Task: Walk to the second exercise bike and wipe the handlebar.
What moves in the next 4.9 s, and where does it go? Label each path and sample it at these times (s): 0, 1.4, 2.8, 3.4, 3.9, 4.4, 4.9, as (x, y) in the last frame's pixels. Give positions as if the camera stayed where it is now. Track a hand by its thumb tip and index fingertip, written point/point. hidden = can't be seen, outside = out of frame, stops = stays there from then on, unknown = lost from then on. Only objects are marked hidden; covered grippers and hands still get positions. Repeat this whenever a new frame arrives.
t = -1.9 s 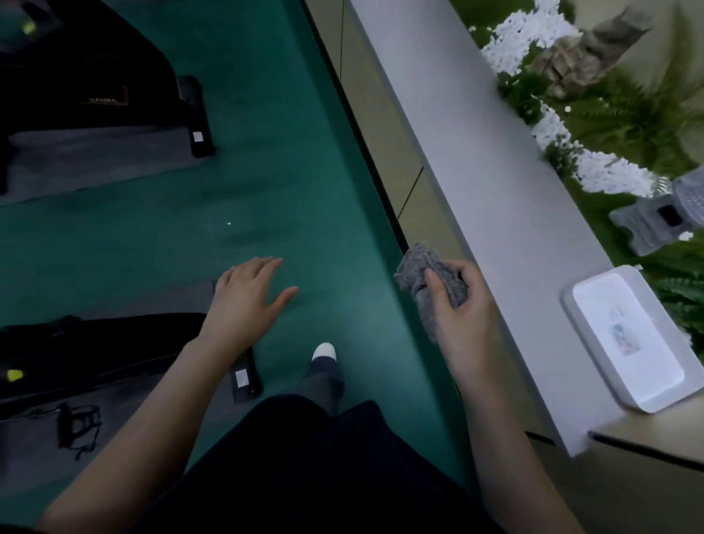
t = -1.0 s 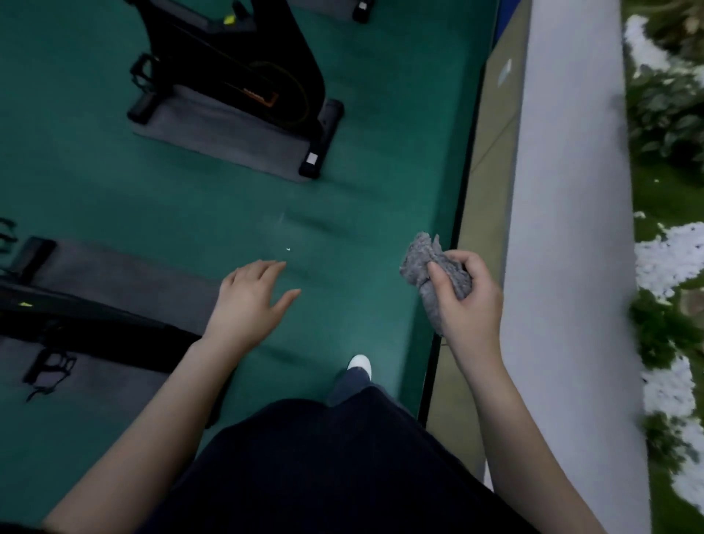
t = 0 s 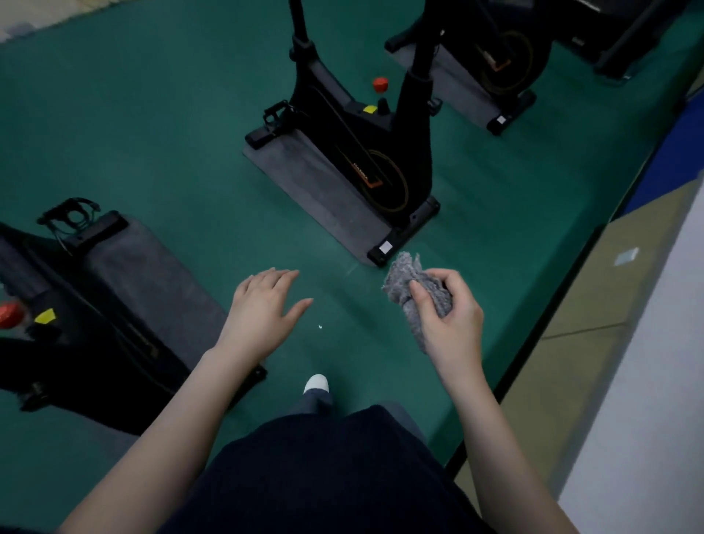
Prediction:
gray cleaning cloth: (414, 291) (265, 43) outside outside outside outside outside
left hand: (309, 297)/(294, 267) (211, 138)/(182, 136) (33, 89)/(10, 122) (7, 160)/(0, 204) outside/(10, 246) outside/(16, 247) outside
right hand: (414, 283)/(419, 280) (264, 38)/(263, 33) outside outside outside outside outside

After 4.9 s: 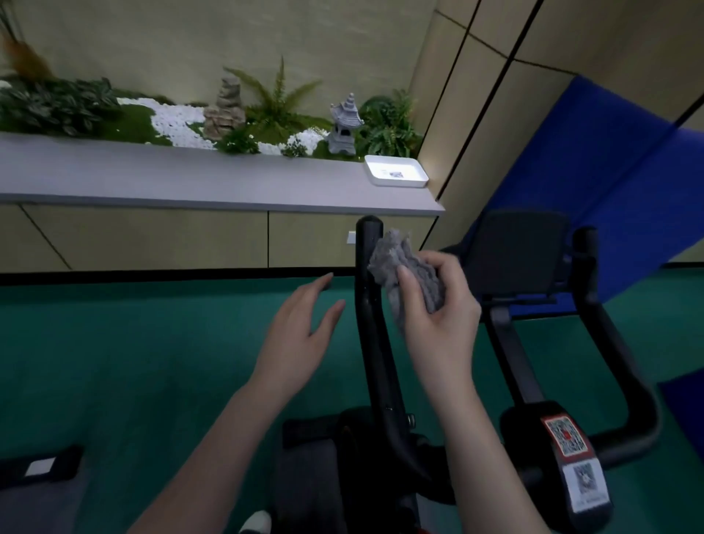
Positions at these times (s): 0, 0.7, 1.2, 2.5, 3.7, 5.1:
gray cleaning cloth: (400, 268) (382, 214) (389, 247) (329, 276) (394, 194) (378, 295)
left hand: (342, 303)/(333, 273) (354, 263)/(355, 248) (352, 263)/(358, 247) (351, 310)/(356, 299) (363, 298)/(356, 274) (369, 249)/(361, 223)
right hand: (404, 268)/(407, 262) (383, 215)/(383, 213) (386, 251)/(389, 240) (335, 265)/(326, 263) (404, 184)/(397, 172) (366, 308)/(369, 289)

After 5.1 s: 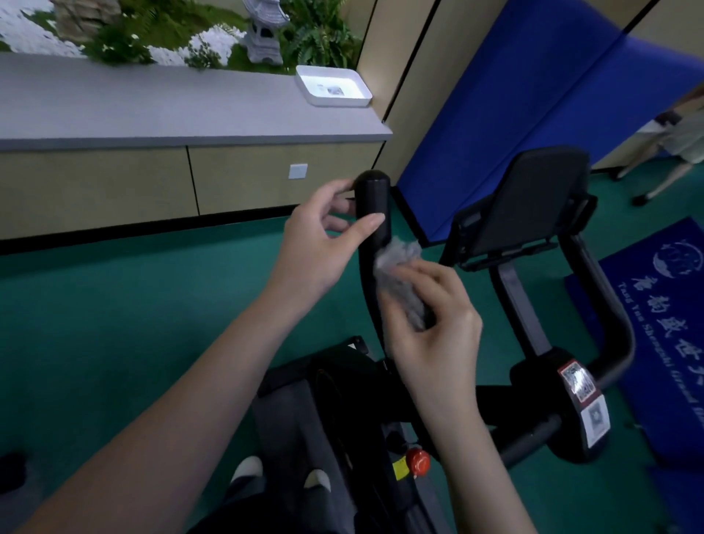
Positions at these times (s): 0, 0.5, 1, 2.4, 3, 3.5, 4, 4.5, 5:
gray cleaning cloth: (399, 275) (405, 302) (422, 312) (440, 383) (442, 417) (443, 439) (346, 358) (366, 405) (370, 416)
left hand: (378, 215)/(363, 180) (378, 213)/(365, 182) (383, 214)/(357, 152) (409, 262)/(389, 266) (410, 263)/(388, 261) (412, 264)/(388, 261) (409, 268)/(390, 261) stops
right hand: (387, 293)/(388, 269) (399, 316)/(398, 293) (409, 310)/(397, 295) (424, 392)/(455, 386) (417, 410)/(449, 419) (417, 431)/(453, 450) (371, 356)/(378, 341) (390, 397)/(409, 394) (389, 414)/(408, 405)

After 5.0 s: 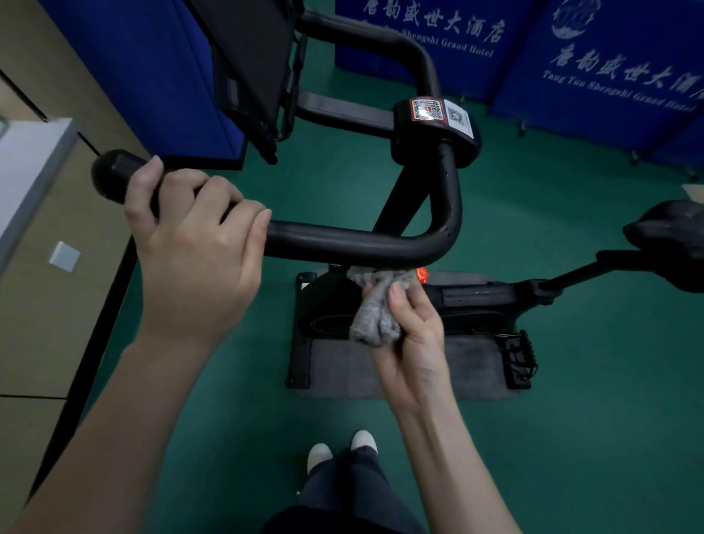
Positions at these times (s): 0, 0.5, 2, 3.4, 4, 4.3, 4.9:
gray cleaning cloth: (377, 304) (405, 295) (398, 218) (471, 193) (461, 148) (417, 161) (410, 197)
left hand: (252, 198)/(238, 211) (331, 222)/(322, 219) (327, 222)/(321, 220) (398, 223)/(388, 236) (400, 223)/(390, 237) (398, 224)/(390, 235) (394, 224)/(387, 238)
right hand: (383, 286)/(383, 265) (425, 276)/(426, 277) (392, 221)/(389, 212) (469, 210)/(481, 192) (462, 168)/(462, 154) (436, 163)/(424, 152) (415, 179)/(400, 183)

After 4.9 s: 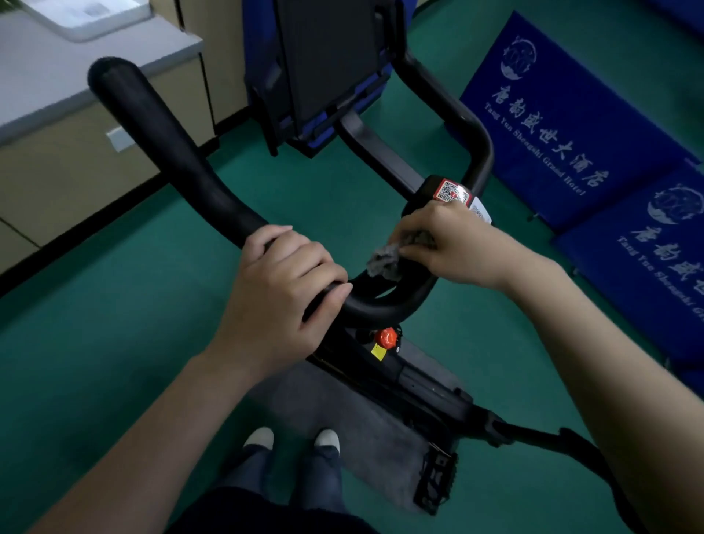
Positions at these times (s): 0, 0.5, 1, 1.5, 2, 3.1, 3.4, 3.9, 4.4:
gray cleaning cloth: (388, 259) (370, 278) (452, 267) (447, 281) (423, 296) (347, 370) (343, 411) outside outside
left hand: (343, 271)/(336, 280) (338, 259)/(333, 270) (342, 261)/(333, 273) (341, 261)/(331, 274) (338, 260)/(330, 278) (290, 350)/(286, 341) (251, 460)/(244, 428) outside outside
right hand: (401, 246)/(388, 242) (353, 279)/(346, 280) (455, 284)/(467, 258) (441, 286)/(450, 281) (400, 301)/(428, 293) (355, 373)/(351, 357) (351, 409)/(346, 389) outside outside

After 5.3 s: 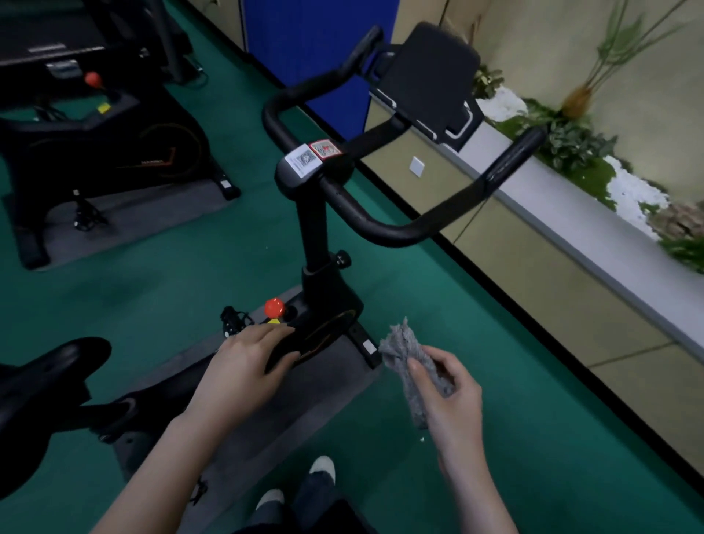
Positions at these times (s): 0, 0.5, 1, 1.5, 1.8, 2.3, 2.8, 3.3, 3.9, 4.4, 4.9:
gray cleaning cloth: (409, 366) (368, 302) (343, 200) (340, 186) (351, 174) (327, 185) (347, 179) (368, 204) (308, 243) (307, 224) (312, 228)
left hand: (295, 353)/(292, 328) (300, 281)/(294, 258) (294, 187)/(300, 169) (315, 157)/(329, 143) (315, 154)/(329, 144) (313, 155)/(329, 145) (312, 154)/(329, 144) (312, 153)/(330, 143) (312, 153)/(330, 144) (312, 155)/(330, 145) (336, 170)/(351, 166)
right hand: (409, 361)/(412, 351) (366, 308)/(368, 295) (339, 213)/(347, 194) (345, 202)/(343, 186) (345, 175)/(340, 178) (319, 192)/(323, 177) (341, 184)/(349, 178) (364, 199)/(365, 213) (312, 241)/(314, 236) (311, 207)/(319, 208) (322, 214)/(325, 211)

